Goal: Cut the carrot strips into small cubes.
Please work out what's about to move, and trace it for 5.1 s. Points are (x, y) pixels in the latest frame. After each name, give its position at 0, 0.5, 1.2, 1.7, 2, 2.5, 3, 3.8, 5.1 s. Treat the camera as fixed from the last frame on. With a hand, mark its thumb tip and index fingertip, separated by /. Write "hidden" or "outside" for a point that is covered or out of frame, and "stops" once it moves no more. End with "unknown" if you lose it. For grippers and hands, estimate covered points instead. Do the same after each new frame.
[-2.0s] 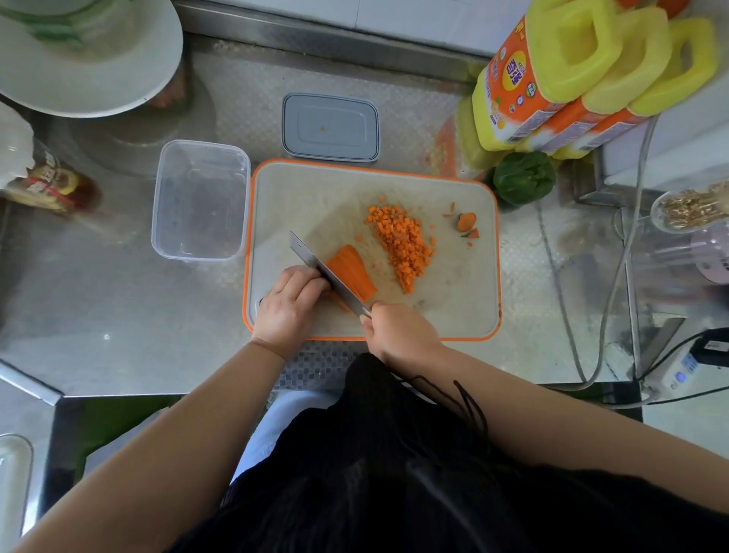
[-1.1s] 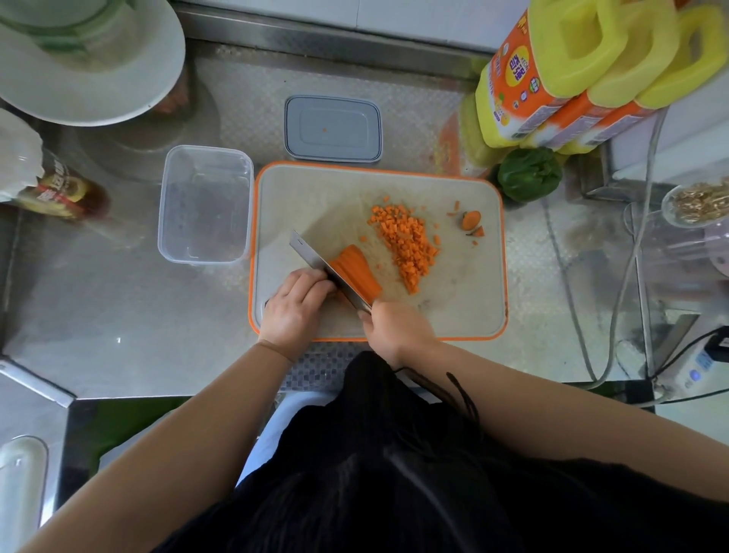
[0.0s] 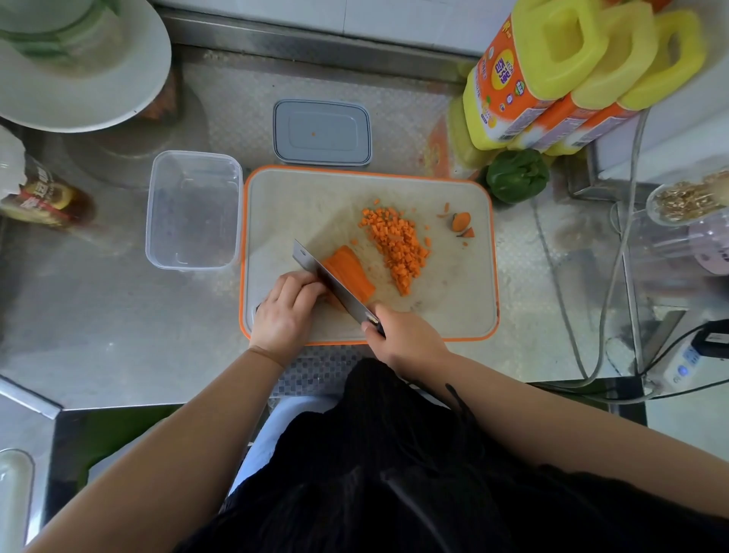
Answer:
steel cleaver with black handle: (339, 288) (336, 287) (331, 287) (332, 279) (334, 282) (332, 279) (327, 277) (320, 275) (328, 279)
right hand: (365, 321)/(378, 328) (362, 320)/(376, 329) (358, 320)/(373, 329) (359, 313)/(376, 325) (364, 315)/(379, 326) (363, 312)/(377, 327) (362, 305)/(374, 320) (356, 299)/(369, 311) (362, 310)/(378, 326)

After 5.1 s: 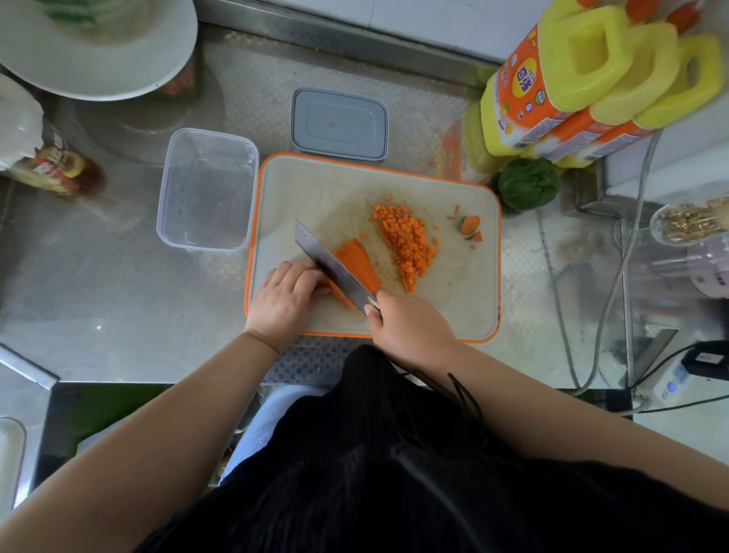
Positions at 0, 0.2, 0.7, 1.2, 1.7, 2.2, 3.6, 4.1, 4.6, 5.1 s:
steel cleaver with black handle: (338, 270) (337, 269) (333, 268) (328, 267) (322, 264) (333, 284) (399, 257) (373, 269) (362, 272) (362, 276)
bunch of carrot strips: (336, 291) (336, 291) (335, 291) (335, 289) (332, 287) (325, 287) (338, 288) (316, 298) stops
left hand: (323, 279)/(318, 276) (319, 279)/(317, 276) (311, 281)/(317, 274) (310, 281)/(319, 273) (309, 278)/(317, 274) (327, 290)/(312, 280) (316, 303)/(327, 279) (308, 307)/(311, 287) (305, 306)/(308, 287) (293, 301)/(308, 293)
right hand: (369, 303)/(385, 320) (369, 302)/(383, 319) (366, 302)/(380, 314) (363, 302)/(375, 310) (352, 300)/(362, 306) (351, 312)/(348, 294) (409, 302)/(414, 303) (394, 306)/(413, 323) (386, 305)/(407, 324) (385, 309)/(407, 327)

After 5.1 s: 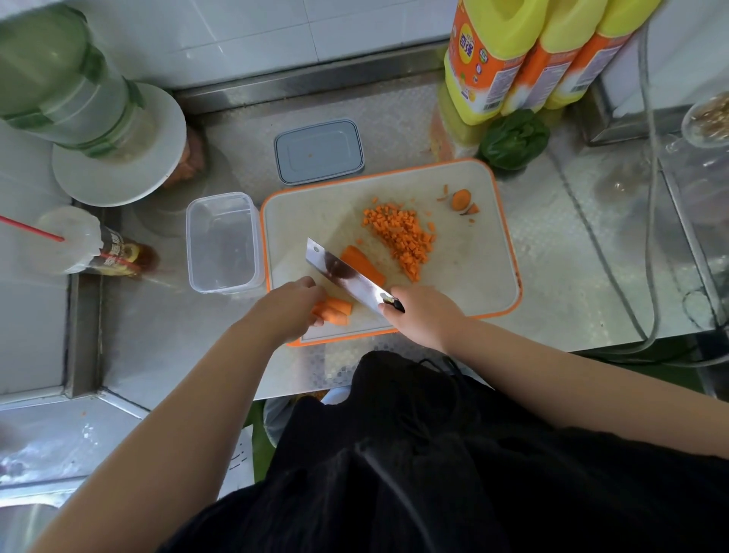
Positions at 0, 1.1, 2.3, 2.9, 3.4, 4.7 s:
steel cleaver with black handle: (352, 277) (405, 209) (376, 246) (384, 262) (382, 262) (365, 284)
stack of broad carrot slices: (362, 267) (362, 274) (310, 248) stops
bunch of carrot strips: (330, 310) (335, 305) (332, 308) (355, 302) stops
left hand: (309, 315)/(321, 305) (354, 287)/(366, 246) (329, 313)/(332, 293) (347, 306)/(352, 284) (361, 300)/(367, 286) (339, 308)/(341, 295)
right hand: (383, 302)/(405, 313) (418, 253)/(434, 272) (401, 282)/(422, 296) (411, 293)/(428, 309) (408, 294)/(428, 309) (405, 296)/(426, 306)

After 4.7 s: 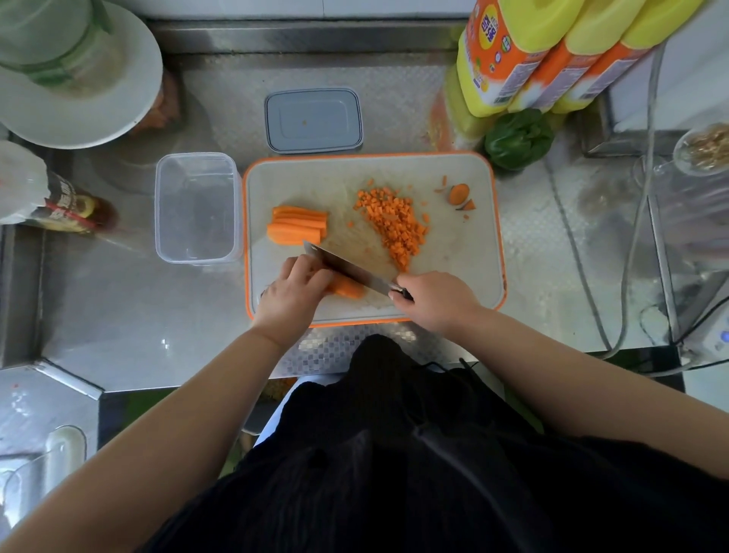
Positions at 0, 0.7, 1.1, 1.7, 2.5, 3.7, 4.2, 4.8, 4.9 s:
steel cleaver with black handle: (354, 271) (348, 271) (342, 267) (333, 266) (333, 267) (327, 267) (320, 264) (327, 264) (328, 267)
left hand: (322, 293)/(325, 280) (348, 293)/(340, 285) (334, 285)/(335, 281) (336, 281)/(335, 280) (335, 285)/(334, 281) (318, 285)/(323, 279) stops
right hand: (395, 289)/(415, 301) (387, 294)/(399, 304) (381, 288)/(398, 302) (383, 290)/(390, 303) (373, 288)/(391, 302) (367, 291)/(386, 303) (361, 287)/(378, 302) (365, 289)/(386, 305) (365, 290)/(385, 305)

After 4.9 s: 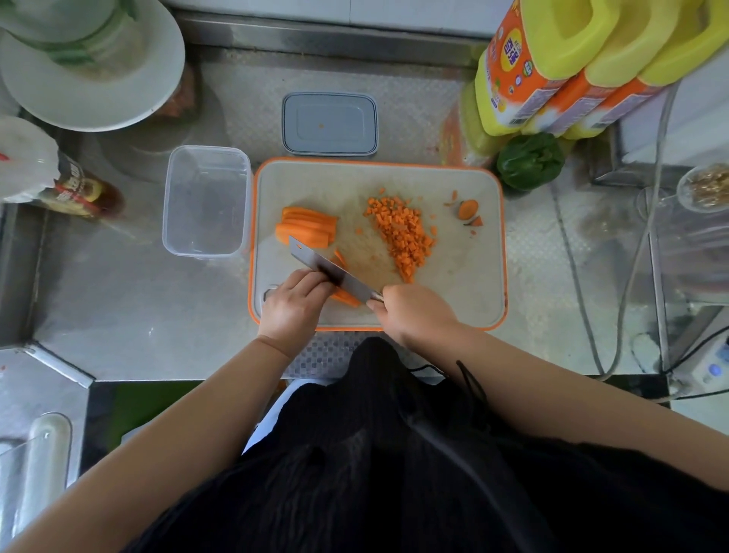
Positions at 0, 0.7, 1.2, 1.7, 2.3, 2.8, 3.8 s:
right hand: (370, 298)/(389, 314) (363, 298)/(378, 314) (359, 293)/(380, 312) (367, 297)/(386, 312) (359, 294)/(379, 312) (355, 293)/(378, 312) (358, 299)/(377, 315)

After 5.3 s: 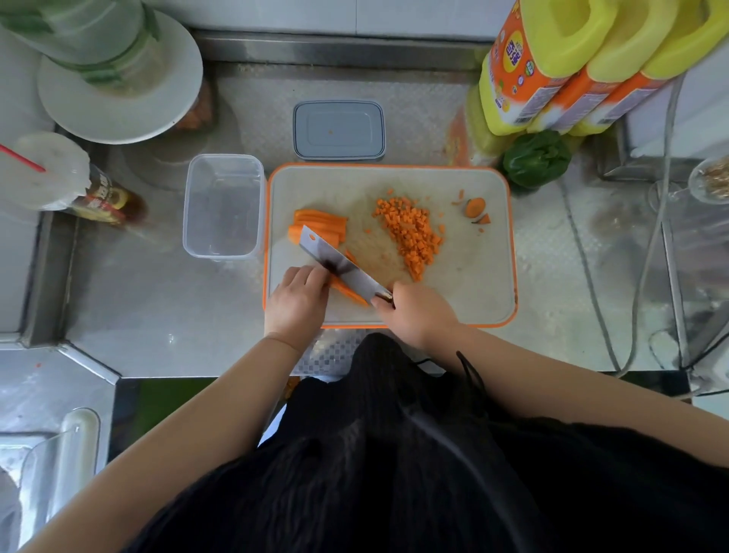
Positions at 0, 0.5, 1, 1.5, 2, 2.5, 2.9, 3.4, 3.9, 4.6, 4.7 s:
steel cleaver with black handle: (345, 268) (350, 284) (347, 293) (394, 250) (423, 246) (423, 251) (412, 259) (399, 275) (387, 270) (385, 279) (384, 279)
bunch of carrot strips: (347, 288) (356, 283) (358, 278) (364, 286) (362, 289) (359, 280) (366, 281) (373, 284) (372, 284) (374, 288) (375, 289)
left hand: (322, 282)/(321, 285) (309, 259)/(331, 267) (343, 273)/(350, 280) (338, 254)/(357, 247) (358, 296)/(370, 270) (352, 293)/(353, 264) (379, 288)/(349, 257) (370, 292)/(362, 285) (363, 289)/(365, 282) (372, 290)/(362, 286) (372, 289)/(363, 286)
right hand: (376, 295)/(396, 308) (384, 313)/(396, 300) (374, 309)/(384, 288) (419, 283)/(431, 292) (443, 282)/(452, 294) (442, 287)/(452, 296) (436, 290)/(444, 300) (428, 301)/(441, 322) (416, 296)/(426, 311) (420, 304)/(428, 313) (416, 306)/(425, 315)

